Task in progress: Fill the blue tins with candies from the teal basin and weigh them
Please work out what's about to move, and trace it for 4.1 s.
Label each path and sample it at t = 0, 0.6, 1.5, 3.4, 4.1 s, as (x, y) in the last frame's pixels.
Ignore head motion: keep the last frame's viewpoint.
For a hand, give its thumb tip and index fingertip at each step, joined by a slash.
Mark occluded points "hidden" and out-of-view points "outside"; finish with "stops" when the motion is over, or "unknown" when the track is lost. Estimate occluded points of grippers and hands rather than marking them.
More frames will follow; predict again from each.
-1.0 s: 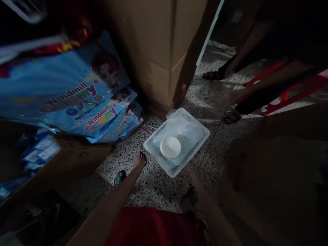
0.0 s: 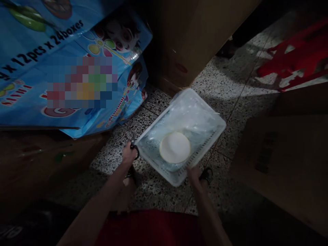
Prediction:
black scissors: (134, 146) (146, 160) (153, 165) (169, 145) (166, 150)
white plastic basket: (179, 137) (165, 142) stops
yellow-rimmed plastic bowl: (175, 148) (160, 157) (162, 179) (166, 171) (166, 171)
clear bag of pale blue candies: (184, 126) (170, 131) (165, 140) (164, 134) (174, 130)
left hand: (136, 146)/(136, 145) (147, 164)/(146, 159) (159, 163)/(160, 157) (170, 146)/(171, 147) (170, 148)/(167, 150)
right hand: (185, 162)/(186, 163) (171, 137)/(163, 129) (176, 128)/(175, 129) (174, 126)/(178, 129) (176, 129)/(178, 134)

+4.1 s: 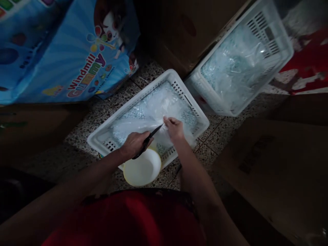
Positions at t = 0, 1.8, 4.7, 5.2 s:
clear bag of pale blue candies: (236, 68) (243, 69) (235, 64) (233, 68)
right hand: (163, 118)/(165, 124) (288, 85)/(283, 80) (283, 90)/(276, 90) outside

